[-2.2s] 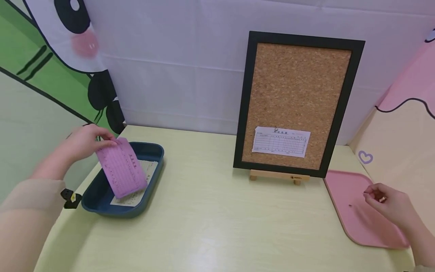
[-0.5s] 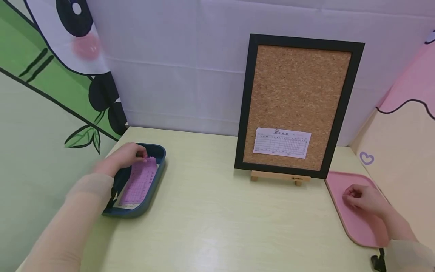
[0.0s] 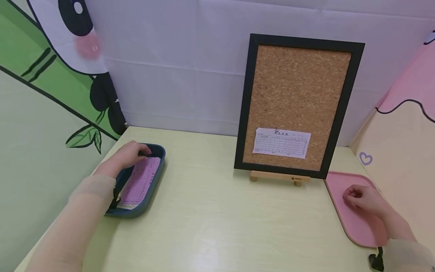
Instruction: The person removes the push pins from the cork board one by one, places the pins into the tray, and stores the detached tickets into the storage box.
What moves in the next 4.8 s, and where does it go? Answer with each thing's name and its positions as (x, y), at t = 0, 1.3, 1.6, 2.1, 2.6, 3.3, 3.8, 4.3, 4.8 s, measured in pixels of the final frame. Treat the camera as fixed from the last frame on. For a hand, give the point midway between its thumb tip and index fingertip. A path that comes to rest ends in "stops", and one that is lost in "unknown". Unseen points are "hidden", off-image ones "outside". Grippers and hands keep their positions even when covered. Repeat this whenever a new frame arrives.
left hand: (143, 155) (159, 137) (166, 135) (183, 135) (207, 138) (229, 139) (243, 140) (247, 136) (251, 137)
right hand: (336, 197) (347, 171) (341, 165) (331, 153) (313, 146) (288, 144) (275, 138) (272, 132) (271, 131)

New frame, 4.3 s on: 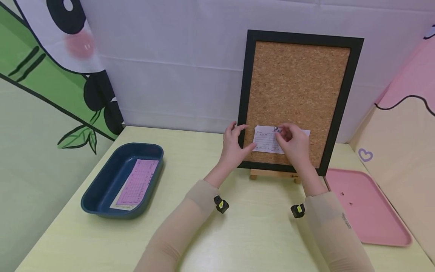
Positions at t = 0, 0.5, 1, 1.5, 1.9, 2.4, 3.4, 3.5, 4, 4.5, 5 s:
white paper ticket: (279, 141) (279, 141) (279, 141) (279, 141) (279, 141) (279, 141) (277, 142) (277, 142) (278, 141) (278, 140) (269, 138)
small push pin: (276, 128) (276, 128) (276, 128) (276, 128) (276, 128) (276, 127) (276, 128) (276, 128) (277, 129) (280, 129) (288, 130)
right hand: (271, 130) (270, 129) (270, 129) (271, 129) (271, 129) (271, 129) (272, 130) (272, 130) (274, 129) (275, 130) (283, 131)

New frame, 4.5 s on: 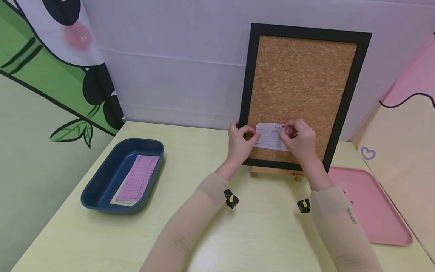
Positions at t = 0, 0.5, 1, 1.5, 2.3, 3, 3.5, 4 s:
white paper ticket: (281, 138) (271, 136) (264, 133) (255, 129) (245, 129) (215, 126) (188, 126) (163, 130)
small push pin: (283, 127) (291, 128) (303, 131) (316, 136) (343, 139) (364, 141) (370, 146) (370, 156)
left hand: (251, 135) (243, 134) (235, 131) (227, 127) (211, 124) (179, 116) (153, 115) (129, 118)
right hand: (278, 128) (285, 129) (299, 132) (312, 136) (339, 140) (358, 143) (363, 148) (364, 159)

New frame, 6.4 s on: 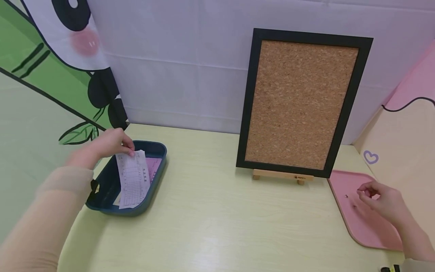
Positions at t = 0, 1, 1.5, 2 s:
small push pin: (358, 190) (353, 200) stops
left hand: (130, 154) (143, 158) (145, 157) (148, 146)
right hand: (352, 192) (345, 200) (347, 200) (353, 186)

